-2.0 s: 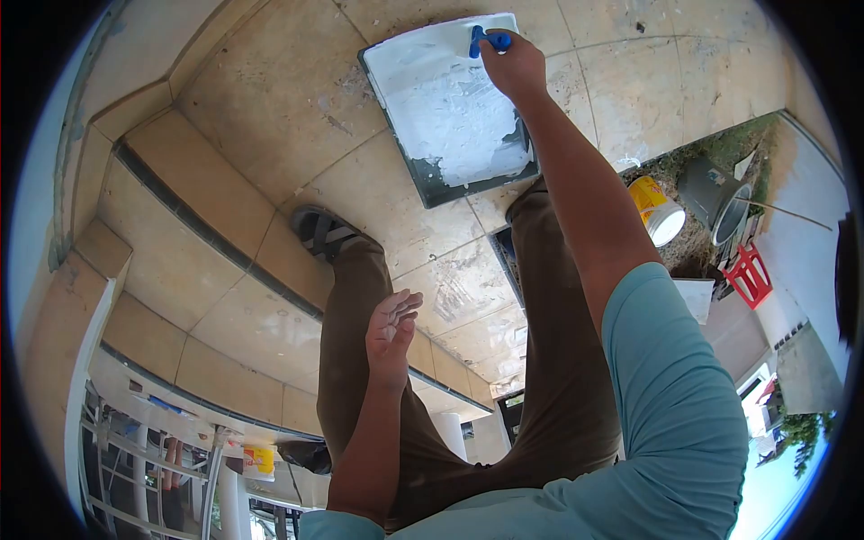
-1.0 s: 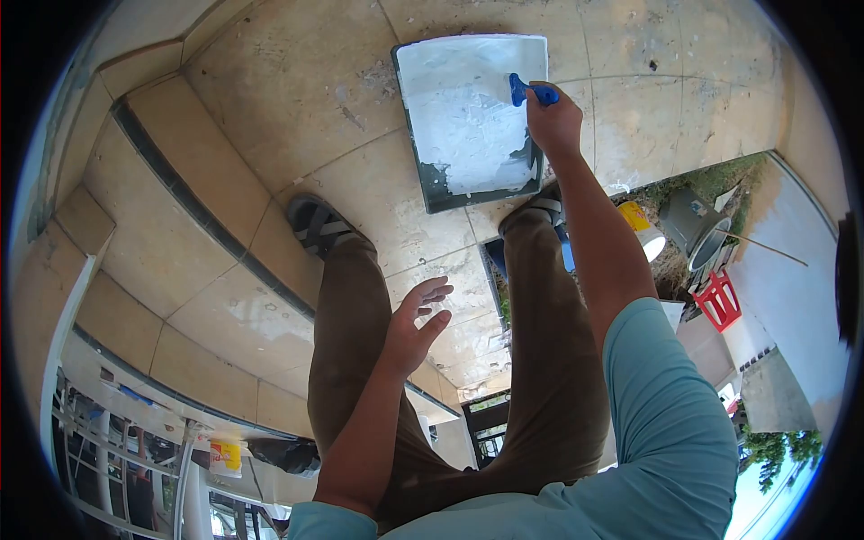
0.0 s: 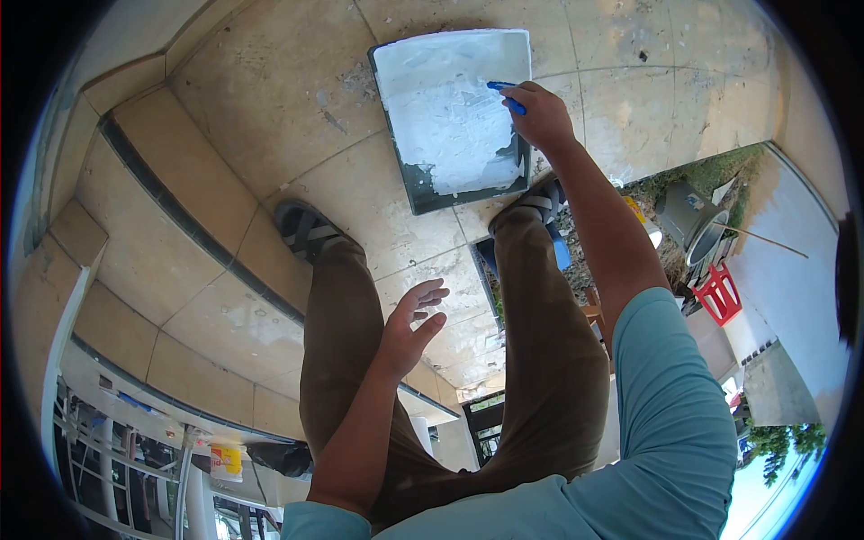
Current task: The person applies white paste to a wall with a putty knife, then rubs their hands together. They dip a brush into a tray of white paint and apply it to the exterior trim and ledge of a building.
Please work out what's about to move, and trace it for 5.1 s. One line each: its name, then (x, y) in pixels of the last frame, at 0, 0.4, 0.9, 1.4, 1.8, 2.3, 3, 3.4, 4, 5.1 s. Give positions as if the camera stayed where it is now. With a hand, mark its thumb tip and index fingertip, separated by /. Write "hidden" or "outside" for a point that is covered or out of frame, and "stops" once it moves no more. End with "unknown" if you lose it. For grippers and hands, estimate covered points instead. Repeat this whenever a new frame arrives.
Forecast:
blue-handled wide paintbrush: (502, 89) (495, 86) (540, 126) (581, 274) (547, 490) outside hidden hidden hidden hidden
left hand: (445, 317)/(439, 282) (450, 320)/(444, 286) (446, 320)/(443, 290) (290, 426)/(274, 398) (254, 473)/(246, 459) outside (139, 428)/(139, 410) (152, 431)/(146, 407) (153, 430)/(147, 408) unknown
right hand: (506, 100)/(505, 92) (505, 89)/(506, 79) (570, 140)/(564, 139) (599, 299)/(594, 305) (589, 479)/(566, 499) outside (54, 418)/(47, 373) (45, 394)/(38, 353) unknown

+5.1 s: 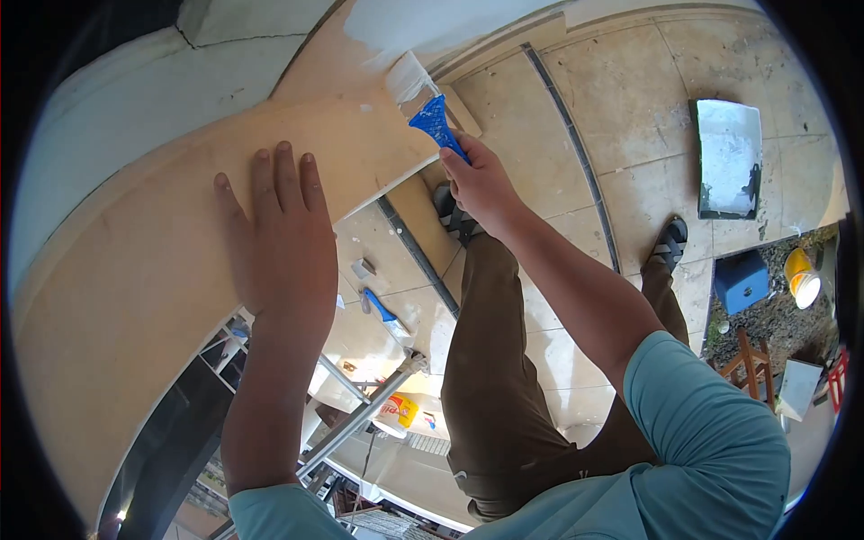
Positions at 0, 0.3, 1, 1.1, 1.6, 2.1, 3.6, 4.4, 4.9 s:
blue-handled wide paintbrush: (431, 117) (412, 121) (401, 104) (357, 125) (395, 111) (409, 121) (430, 127) (414, 128) (460, 100)
left hand: (320, 232)/(300, 161) (324, 237)/(307, 172) (333, 226)/(320, 172) (335, 226)/(322, 173) (335, 222)/(319, 174) (334, 224)/(319, 176) (337, 222)/(320, 175) stops
right hand: (439, 155)/(435, 134) (426, 159)/(420, 143) (419, 147)/(414, 128) (392, 176)/(382, 149) (409, 173)/(403, 136) (424, 180)/(417, 151) (456, 149)/(456, 149) (430, 153)/(430, 150) (458, 127)/(459, 130)

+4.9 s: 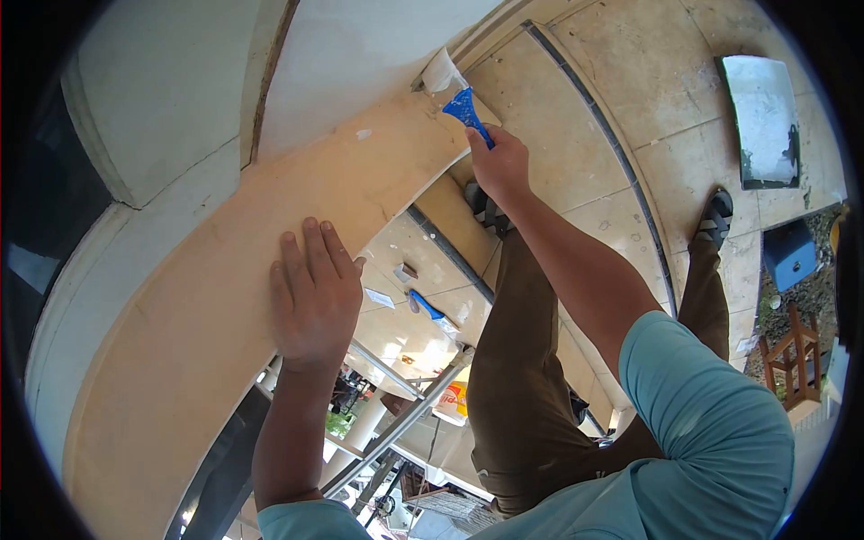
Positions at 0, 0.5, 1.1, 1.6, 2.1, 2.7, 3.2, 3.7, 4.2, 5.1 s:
blue-handled wide paintbrush: (460, 104) (424, 103) (383, 170) (476, 112) (478, 77) (501, 82) (487, 86) (471, 117) (434, 115) (395, 141)
right hand: (464, 135)/(467, 136) (444, 148)/(446, 154) (423, 199)/(421, 187) (475, 140)/(476, 148) (480, 114)/(483, 115) (500, 108)/(504, 113) (484, 119)/(484, 118) (471, 144)/(472, 147) (445, 147)/(448, 147) (416, 177)/(415, 174)

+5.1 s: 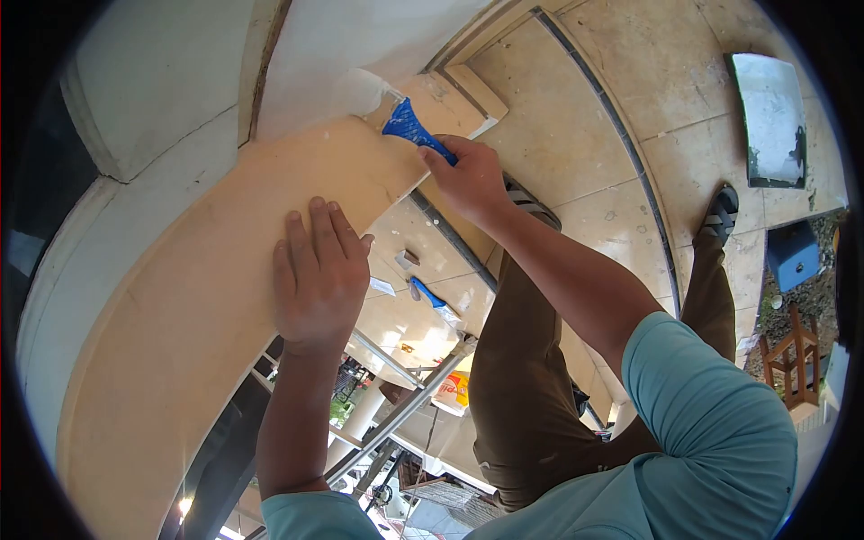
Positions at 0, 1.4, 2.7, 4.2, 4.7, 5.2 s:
blue-handled wide paintbrush: (401, 121) (382, 134) (450, 98) (771, 96) (761, 95) (773, 102)
right hand: (422, 158)/(421, 156) (423, 165)/(422, 158) (466, 127)/(470, 128) (785, 120)/(778, 104) (777, 106)/(768, 94) (780, 114)/(778, 117)

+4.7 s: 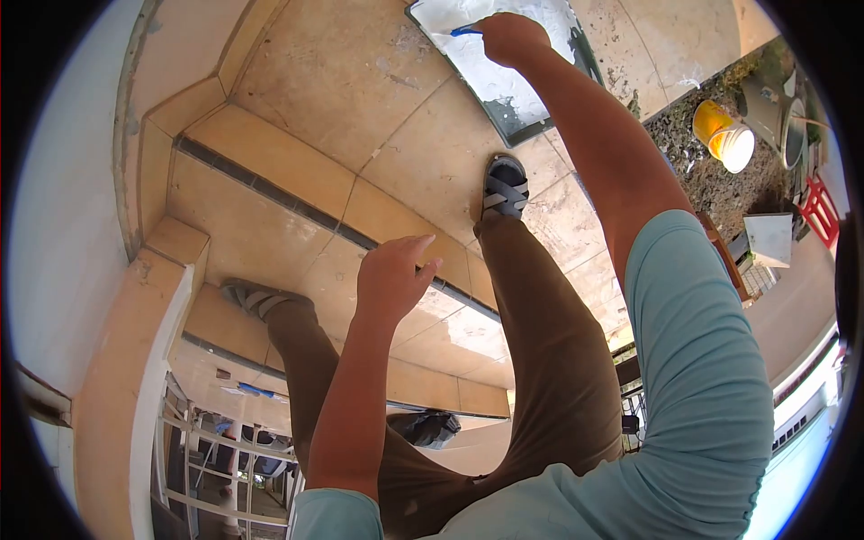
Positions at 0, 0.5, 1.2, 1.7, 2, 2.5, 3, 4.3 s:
blue-handled wide paintbrush: (462, 31) (500, 26) (569, 109) (577, 222) (523, 237) (142, 381) (153, 267) (164, 260)
left hand: (436, 260)/(428, 236) (429, 270)/(420, 248) (431, 300)/(422, 278) (589, 264)/(574, 237) (526, 280)/(516, 262) (154, 402)/(160, 389) (200, 387)/(196, 377) (202, 376)/(198, 369)
right hand: (491, 29)/(476, 22) (517, 33)/(516, 40) (584, 155)/(573, 142) (602, 286)/(561, 237) (554, 370)/(500, 236) (164, 392)/(159, 355) (152, 253)/(157, 249) (158, 260)/(162, 250)

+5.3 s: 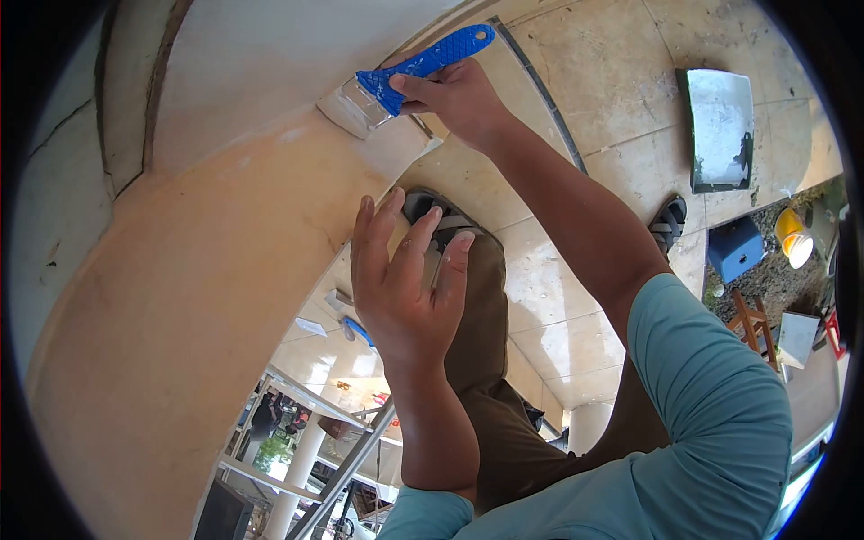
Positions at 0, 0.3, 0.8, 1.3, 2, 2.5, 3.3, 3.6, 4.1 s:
blue-handled wide paintbrush: (387, 88) (401, 83) (364, 82) (389, 81) (408, 82) (436, 114) (420, 108) (418, 96) (422, 92)
left hand: (466, 238)/(436, 213) (490, 238)/(461, 220) (489, 245)/(458, 243) (497, 247)/(461, 252) (499, 245)/(466, 251) (498, 241)/(465, 251) (540, 280)/(497, 291) (546, 282)/(499, 298) (546, 293)/(503, 301)
right hand: (401, 75)/(396, 68) (412, 76)/(416, 76) (383, 81)/(382, 73) (397, 73)/(399, 69) (413, 77)/(415, 69) (443, 110)/(440, 100) (426, 104)/(423, 95) (418, 89)/(416, 86) (410, 85)/(410, 79)

